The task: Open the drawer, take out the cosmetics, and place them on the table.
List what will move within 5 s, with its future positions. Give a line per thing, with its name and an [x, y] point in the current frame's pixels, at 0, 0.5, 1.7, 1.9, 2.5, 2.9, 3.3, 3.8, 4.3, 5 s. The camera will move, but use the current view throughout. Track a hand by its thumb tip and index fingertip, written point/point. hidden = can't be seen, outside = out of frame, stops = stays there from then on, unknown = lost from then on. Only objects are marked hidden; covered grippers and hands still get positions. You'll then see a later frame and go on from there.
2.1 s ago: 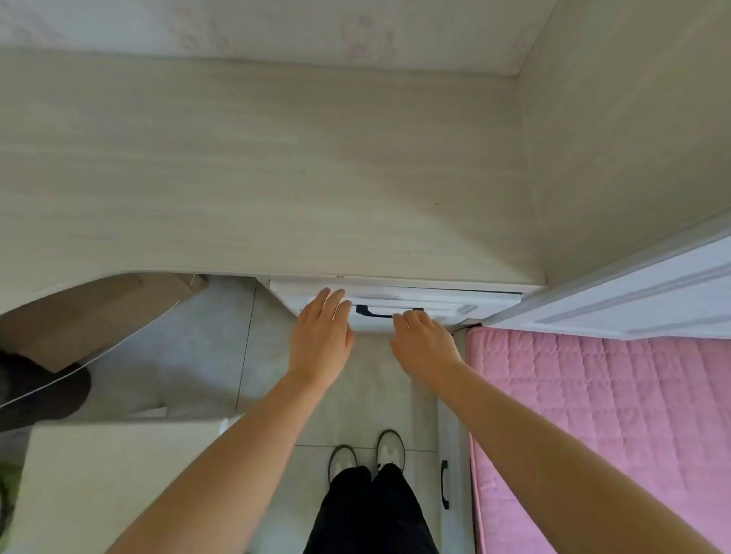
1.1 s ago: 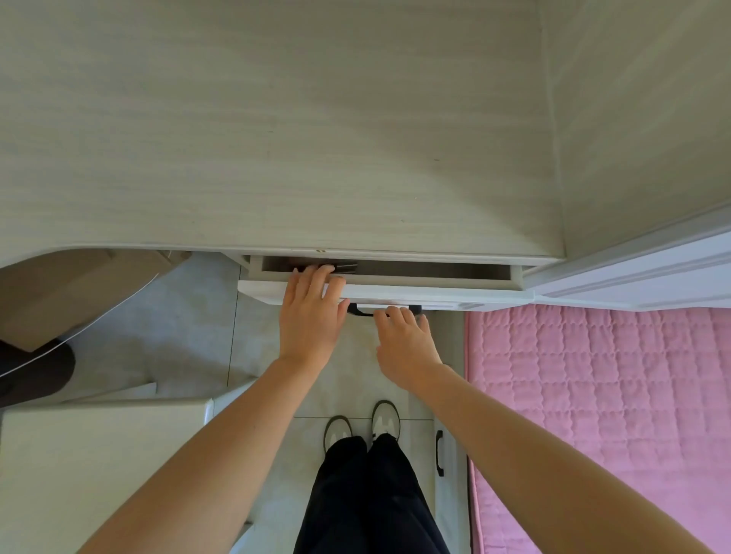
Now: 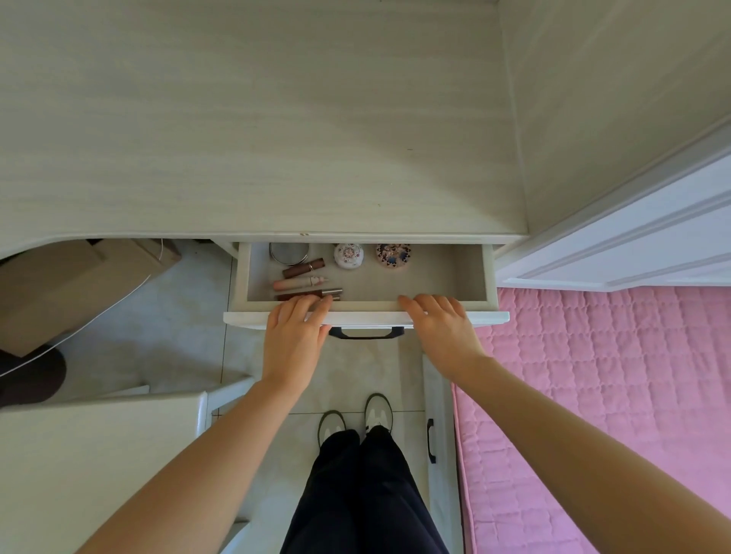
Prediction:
white drawer with black handle: [368, 286] [366, 305] [373, 332] stops
round silver compact with ring: [289, 251] [289, 251] [289, 251] [289, 251] [295, 303] [300, 308] [300, 306] [275, 299] [222, 245] [213, 89]
ornate blue and gold jar: [393, 254] [393, 254] [393, 254] [393, 254] [392, 309] [386, 309] [383, 316] [372, 311] [326, 247] [290, 98]
left hand: [323, 327]/[323, 299] [321, 374]/[322, 347] [312, 359]/[311, 344] [306, 336]/[299, 312] [301, 328]/[290, 291] [303, 332]/[296, 296] [312, 326]/[300, 297] [304, 312]/[284, 284] [261, 262]/[236, 229] [238, 104]/[215, 79]
right hand: [429, 324]/[405, 293] [441, 394]/[407, 349] [416, 355]/[404, 335] [403, 334]/[410, 317] [386, 322]/[413, 315] [386, 327]/[409, 312] [388, 335]/[400, 313] [380, 324]/[395, 300] [334, 259]/[353, 228] [292, 110]/[307, 84]

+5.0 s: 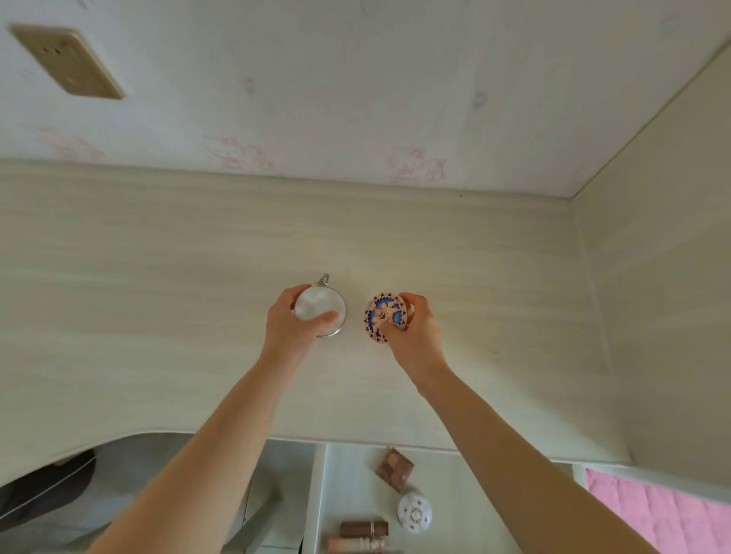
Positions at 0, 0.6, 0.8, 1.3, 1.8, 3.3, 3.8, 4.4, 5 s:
round silver compact with ring: [320, 310] [318, 301] [324, 312] [330, 311] [335, 294] [329, 294] stops
ornate blue and gold jar: [388, 316] [375, 305] [380, 310] [376, 312] [379, 299] stops
square brown eyeshadow palette: [395, 469] [395, 469] [395, 469] [395, 469] [395, 469] [395, 469] [400, 474] [397, 479] [403, 507]
small white patterned jar: [415, 512] [415, 512] [415, 512] [415, 512] [415, 512] [415, 512] [414, 513] [410, 519] [443, 541]
left hand: [337, 316]/[317, 288] [331, 307]/[316, 280] [338, 317]/[318, 291] [340, 329]/[334, 294] [345, 312]/[338, 277] [392, 510]/[396, 489] [395, 487]/[395, 444] [393, 490]/[395, 452] [401, 508]/[391, 480]
right hand: [388, 323]/[401, 294] [377, 311]/[394, 285] [378, 313]/[400, 292] [371, 335]/[380, 298] [375, 325]/[382, 290] [432, 545]/[437, 507] [413, 521]/[433, 488] [411, 539]/[421, 507] [439, 548]/[448, 510]

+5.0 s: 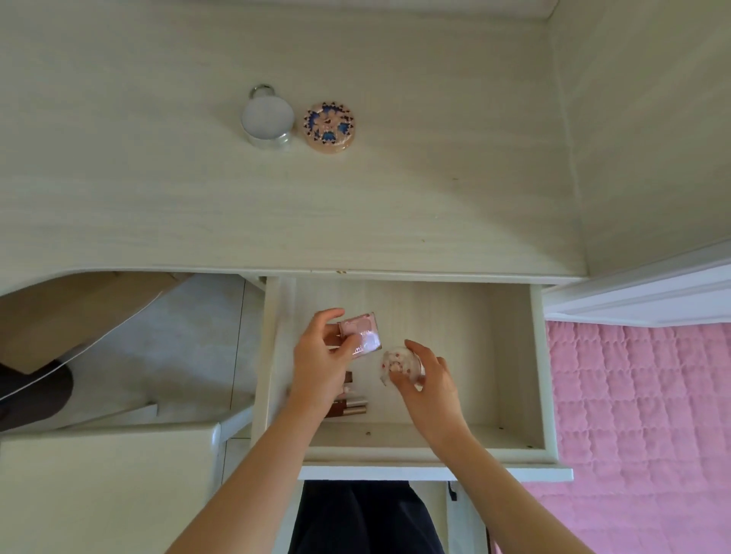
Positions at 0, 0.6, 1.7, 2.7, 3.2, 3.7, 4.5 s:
square brown eyeshadow palette: [359, 335] [295, 254] [275, 206] [270, 167] [269, 173] stops
small white patterned jar: [401, 367] [378, 252] [326, 199] [321, 166] stops
brown lipstick and silver-capped red pencil: [347, 397] [347, 397] [347, 397] [347, 397] [347, 397] [347, 397] [338, 364]
left hand: [356, 335]/[346, 311] [287, 249]/[282, 226] [263, 200]/[259, 174] [279, 207]/[281, 172] [281, 263]/[287, 231] [323, 375]/[323, 355] [333, 374]/[327, 359]
right hand: [395, 370]/[405, 339] [374, 253]/[386, 218] [328, 199]/[340, 177] [319, 191]/[325, 141] [337, 260]/[337, 214] [372, 394]/[363, 360] [331, 394]/[333, 377]

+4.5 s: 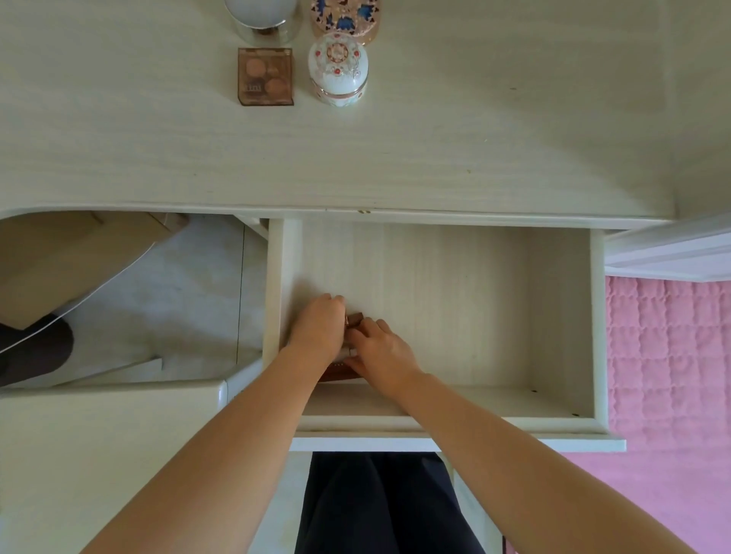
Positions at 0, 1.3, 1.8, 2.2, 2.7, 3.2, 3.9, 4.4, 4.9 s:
brown lipstick and silver-capped red pencil: [351, 321] [357, 355] [353, 332] [356, 332] [355, 312] [350, 315] [412, 287] [433, 99] [422, 53]
pink tube and brown makeup pencil: [343, 363] [381, 379] [356, 381] [351, 371] [370, 368] [425, 348] [508, 290] [498, 110] [466, 57]
left hand: [347, 332]/[341, 316] [354, 365]/[359, 360] [348, 344]/[353, 335] [349, 335]/[351, 334] [351, 318]/[349, 321] [356, 316]/[358, 309] [421, 272]/[422, 258] [449, 104]/[438, 87] [424, 72]/[423, 49]
right hand: [347, 354]/[348, 335] [385, 384]/[388, 389] [367, 368]/[362, 369] [364, 374]/[358, 368] [389, 376]/[376, 374] [434, 376]/[427, 366] [501, 305]/[486, 284] [482, 129]/[480, 113] [454, 75]/[452, 66]

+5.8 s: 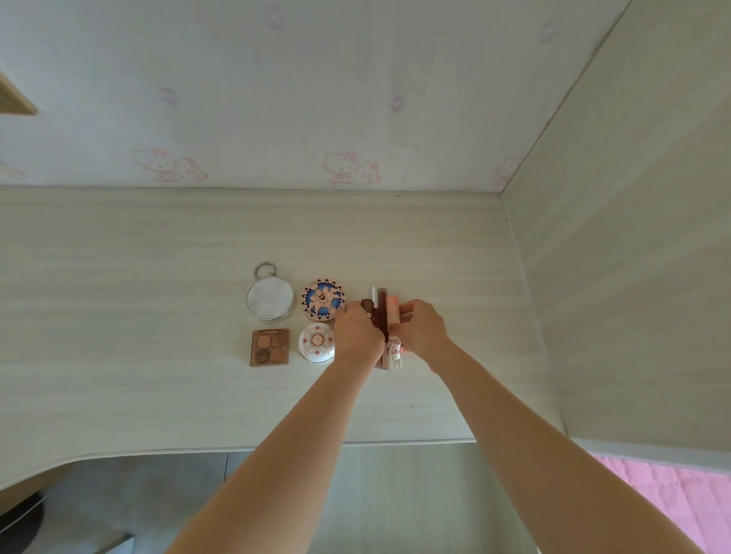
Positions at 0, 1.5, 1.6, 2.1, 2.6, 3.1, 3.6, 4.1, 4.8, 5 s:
white drawer with black handle: [411, 505] [411, 505] [411, 505] [396, 511] [396, 512] [398, 493] [398, 471] [400, 481] [398, 465] [397, 458]
left hand: [366, 328]/[365, 314] outside outside outside outside outside/[348, 542] [348, 516]/[349, 482] [319, 530]/[329, 527] [321, 475]/[321, 476] [322, 474]/[327, 470]
right hand: [389, 298]/[394, 319] outside/[437, 550] outside outside outside outside/[433, 542] [439, 513]/[428, 476] [484, 526]/[471, 520] [478, 474]/[476, 465] [473, 460]/[473, 454]

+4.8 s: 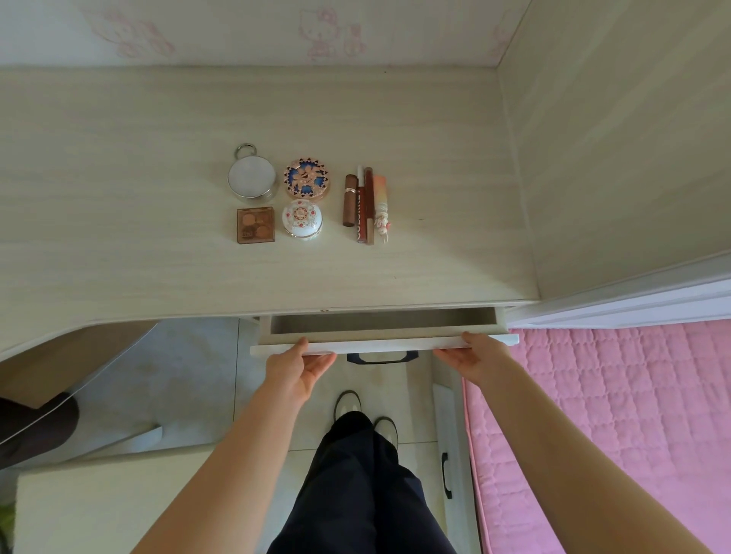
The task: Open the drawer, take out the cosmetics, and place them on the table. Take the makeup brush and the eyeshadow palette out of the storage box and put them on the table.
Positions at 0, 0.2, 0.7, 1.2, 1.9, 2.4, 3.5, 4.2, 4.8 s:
left hand: [312, 341]/[313, 343] [313, 340]/[319, 339] [313, 328]/[314, 325] [315, 320]/[314, 318] [417, 345]/[421, 339] [507, 447]/[524, 418] outside outside outside
right hand: [456, 339]/[456, 335] [452, 328]/[454, 326] [458, 323]/[454, 320] [452, 313]/[451, 308] [495, 384]/[491, 373] [525, 507]/[571, 486] outside outside unknown

